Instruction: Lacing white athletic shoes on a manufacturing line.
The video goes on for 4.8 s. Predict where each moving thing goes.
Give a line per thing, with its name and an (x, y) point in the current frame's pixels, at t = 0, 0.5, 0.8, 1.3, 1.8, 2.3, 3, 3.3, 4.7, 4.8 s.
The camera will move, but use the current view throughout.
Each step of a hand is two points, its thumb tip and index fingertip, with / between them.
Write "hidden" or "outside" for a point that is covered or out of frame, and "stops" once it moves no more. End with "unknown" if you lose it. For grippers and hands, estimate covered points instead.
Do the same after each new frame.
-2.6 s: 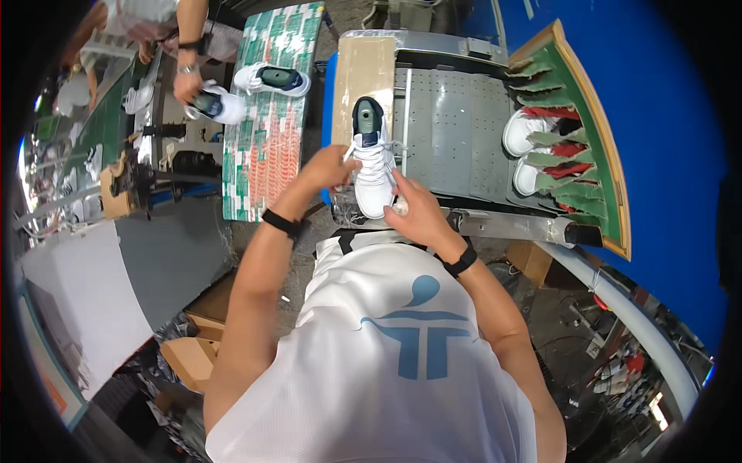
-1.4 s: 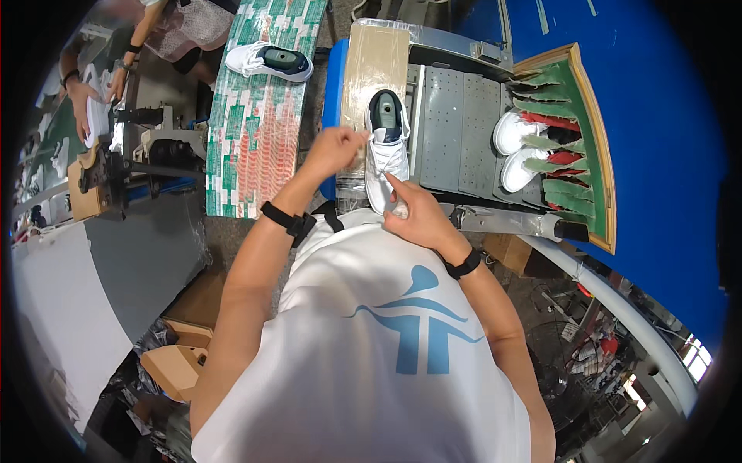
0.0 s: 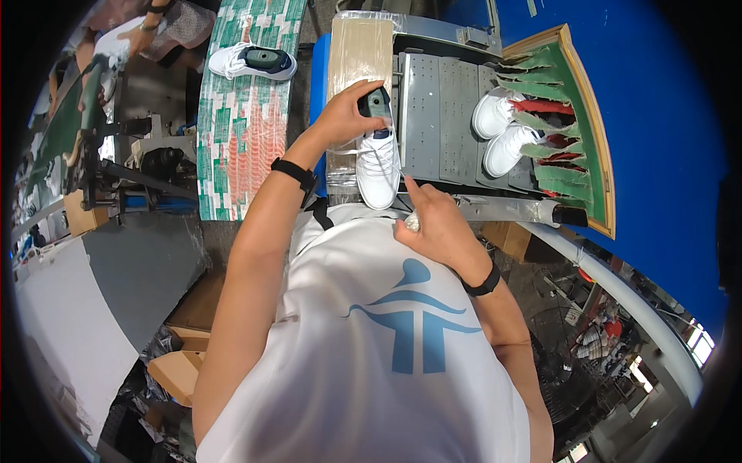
white sneaker with green last: (377, 150) (375, 150) (375, 151) (376, 151) (377, 144) (380, 145) (379, 151) (347, 156) (270, 108) (270, 108)
white sneaker with green last: (496, 113) (496, 113) (496, 113) (496, 113) (496, 113) (496, 113) (496, 113) (496, 113) (466, 105) (460, 108)
lacing awl with white wrapped handle: (412, 220) (431, 220) (408, 176) (404, 214) (374, 192) (375, 193) (397, 207) (417, 190) (478, 240) (477, 234)
left hand: (386, 124)/(379, 82) (384, 125)/(379, 85) (385, 125)/(378, 84) (384, 125)/(377, 84) (387, 124)/(378, 83) (388, 130)/(383, 89) (379, 126)/(374, 85) (320, 139)/(321, 127) (469, 107)/(464, 83) (457, 105)/(450, 93)
right hand: (401, 222)/(410, 178) (421, 219)/(425, 180) (397, 182)/(401, 146) (398, 215)/(403, 173) (367, 195)/(374, 153) (370, 202)/(374, 162) (386, 213)/(386, 173) (410, 193)/(416, 171) (471, 245)/(479, 225) (471, 240)/(477, 221)

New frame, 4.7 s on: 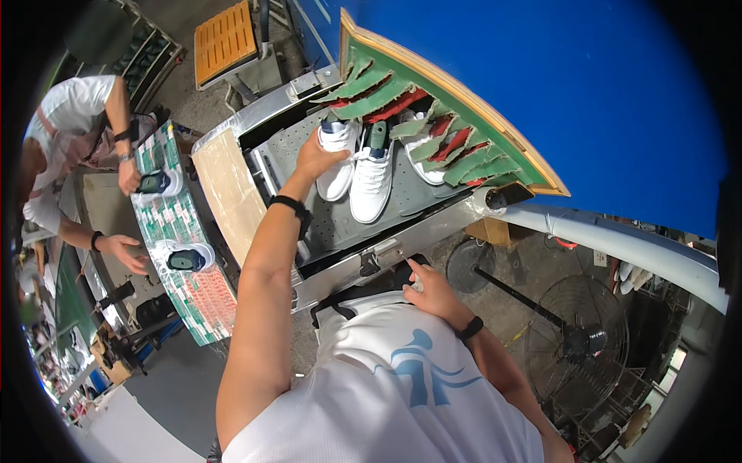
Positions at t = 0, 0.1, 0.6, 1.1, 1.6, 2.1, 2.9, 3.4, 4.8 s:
white sneaker with green last: (336, 156) (328, 166) (322, 224) (313, 229) (262, 260) (246, 263) (251, 271) (248, 277) (261, 265)
lacing awl with white wrapped handle: (414, 279) (410, 274) (337, 247) (388, 261) (304, 270) (301, 285) (297, 311) (282, 276) (321, 298)
left hand: (344, 153)/(330, 132) (328, 162)/(321, 152) (296, 230)/(269, 207) (311, 216)/(312, 203) (265, 257)/(246, 249) (208, 247)/(191, 234) (247, 250)/(230, 227) (261, 275)/(257, 281) (272, 238)/(257, 200)
right hand: (405, 289)/(411, 262) (403, 284)/(407, 260) (329, 257)/(331, 233) (383, 266)/(386, 249) (298, 283)/(296, 254) (274, 295)/(250, 266) (298, 325)/(280, 297) (276, 288)/(265, 252) (316, 304)/(302, 265)

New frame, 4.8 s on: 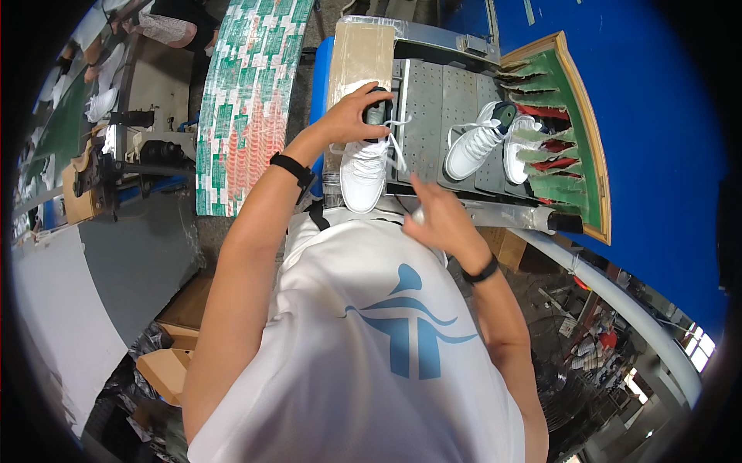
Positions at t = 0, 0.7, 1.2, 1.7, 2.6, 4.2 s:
lacing awl with white wrapped handle: (417, 214) (423, 199) (410, 183) (399, 199) (406, 222) (386, 213)
right hand: (409, 217)/(415, 175) (417, 202)/(427, 169) (396, 190)/(405, 160) (391, 199)/(403, 163) (394, 227)/(405, 189) (377, 220)/(382, 185)

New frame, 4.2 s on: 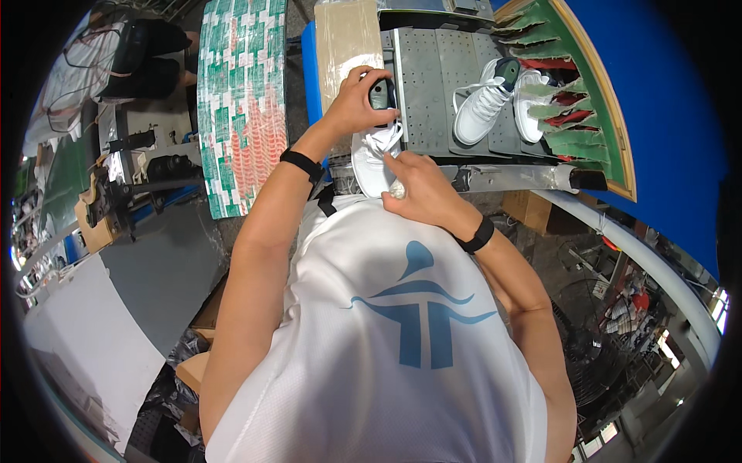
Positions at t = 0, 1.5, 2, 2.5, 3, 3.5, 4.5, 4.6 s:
white sneaker with green last: (377, 137) (384, 138) (385, 140) (334, 130) (245, 95) (270, 78) hidden hidden
white sneaker with green last: (485, 103) (485, 103) (485, 103) (485, 103) (485, 103) (490, 95) (368, 125) (368, 125)
lacing awl with white wrapped handle: (397, 189) (426, 198) (415, 195) (425, 181) (451, 203) (494, 215) (419, 166) (420, 166)
left hand: (394, 116)/(391, 77) (395, 121)/(393, 81) (394, 120)/(393, 79) (320, 122)/(317, 115) (255, 99)/(240, 80) (491, 116)/(469, 83) (352, 125)/(348, 129) (353, 123)/(352, 129)
right hand: (388, 198)/(389, 161) (419, 205)/(418, 163) (409, 199)/(409, 159) (415, 189)/(419, 162) (440, 207)/(447, 185) (483, 215)/(494, 195) (405, 175)/(410, 151) (406, 173)/(412, 150)

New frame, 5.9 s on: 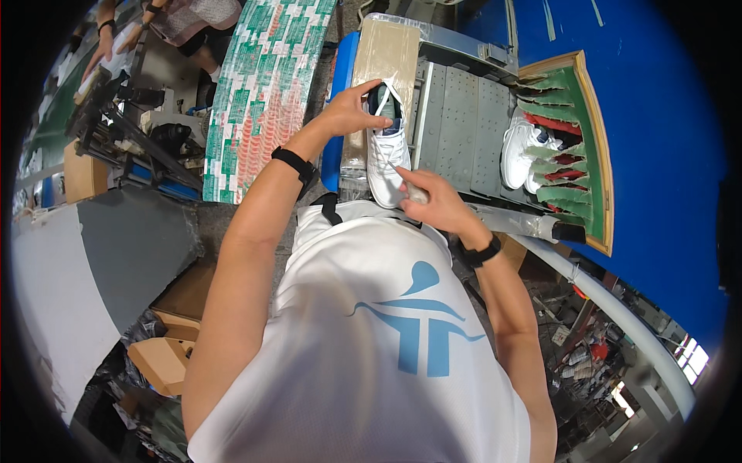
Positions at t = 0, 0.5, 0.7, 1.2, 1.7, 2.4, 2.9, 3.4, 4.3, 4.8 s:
white sneaker with green last: (387, 146) (388, 144) (387, 144) (389, 145) (388, 146) (387, 142) (386, 146) (373, 139) (262, 98) (262, 98)
white sneaker with green last: (518, 153) (518, 153) (518, 153) (518, 153) (518, 153) (518, 153) (518, 153) (518, 153) (518, 153) (483, 133)
lacing awl with white wrapped handle: (415, 192) (414, 209) (422, 166) (434, 216) (426, 172) (401, 189) (406, 202) (412, 171) (446, 227) (486, 257)
left hand: (390, 125)/(380, 82) (388, 124)/(378, 79) (394, 129)/(378, 81) (393, 127)/(376, 83) (394, 127)/(377, 81) (392, 126)/(379, 80) (393, 129)/(377, 83) (355, 123)/(347, 88) (341, 98)/(337, 72) (490, 142)/(473, 117)
right hand: (404, 206)/(397, 170) (405, 227)/(388, 194) (410, 173)/(414, 141) (422, 223)/(428, 182) (412, 179)/(418, 147) (394, 191)/(400, 149) (396, 207)/(399, 166) (403, 172)/(405, 146) (438, 233)/(448, 211) (477, 256)/(489, 237)

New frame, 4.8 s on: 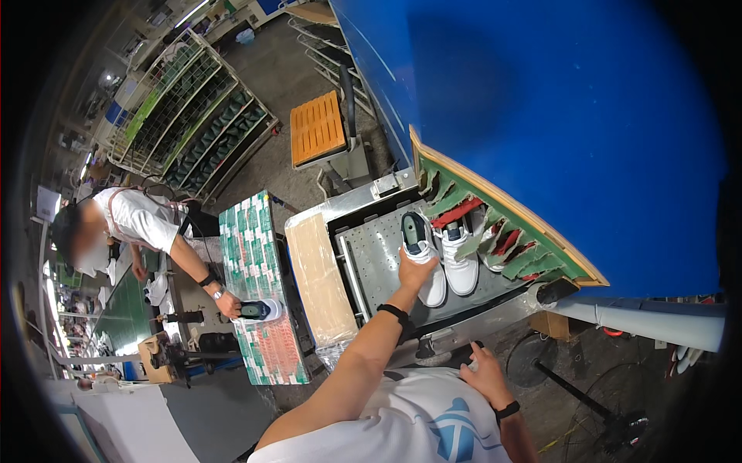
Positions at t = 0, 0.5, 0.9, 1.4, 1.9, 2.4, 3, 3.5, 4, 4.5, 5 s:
white sneaker with green last: (422, 257) (357, 325) (318, 347) (314, 325) (306, 331) (297, 336) (299, 336) (292, 342) (288, 346) (297, 344) (284, 348)
lacing awl with white wrapped handle: (474, 365) (427, 342) (398, 354) (370, 349) (359, 352) (349, 354) (338, 341) (343, 364) (356, 368) (350, 348) (352, 343)
left hand: (436, 258)/(413, 244) (363, 316)/(370, 307) (330, 344)/(338, 325) (339, 325)/(317, 307) (330, 298)/(315, 269) (326, 312)/(325, 307) (334, 306)/(322, 271) (325, 313)/(325, 277) (322, 319)/(314, 287) (319, 324)/(320, 334) (317, 325)/(309, 320)
right hand: (462, 369)/(474, 344) (420, 350)/(419, 322) (389, 359)/(390, 332) (364, 357)/(362, 332) (361, 342)/(370, 325) (344, 357)/(336, 324) (328, 351)/(328, 331) (338, 374)/(334, 351) (351, 384)/(343, 358) (342, 353)/(335, 323) (343, 350)/(340, 322)

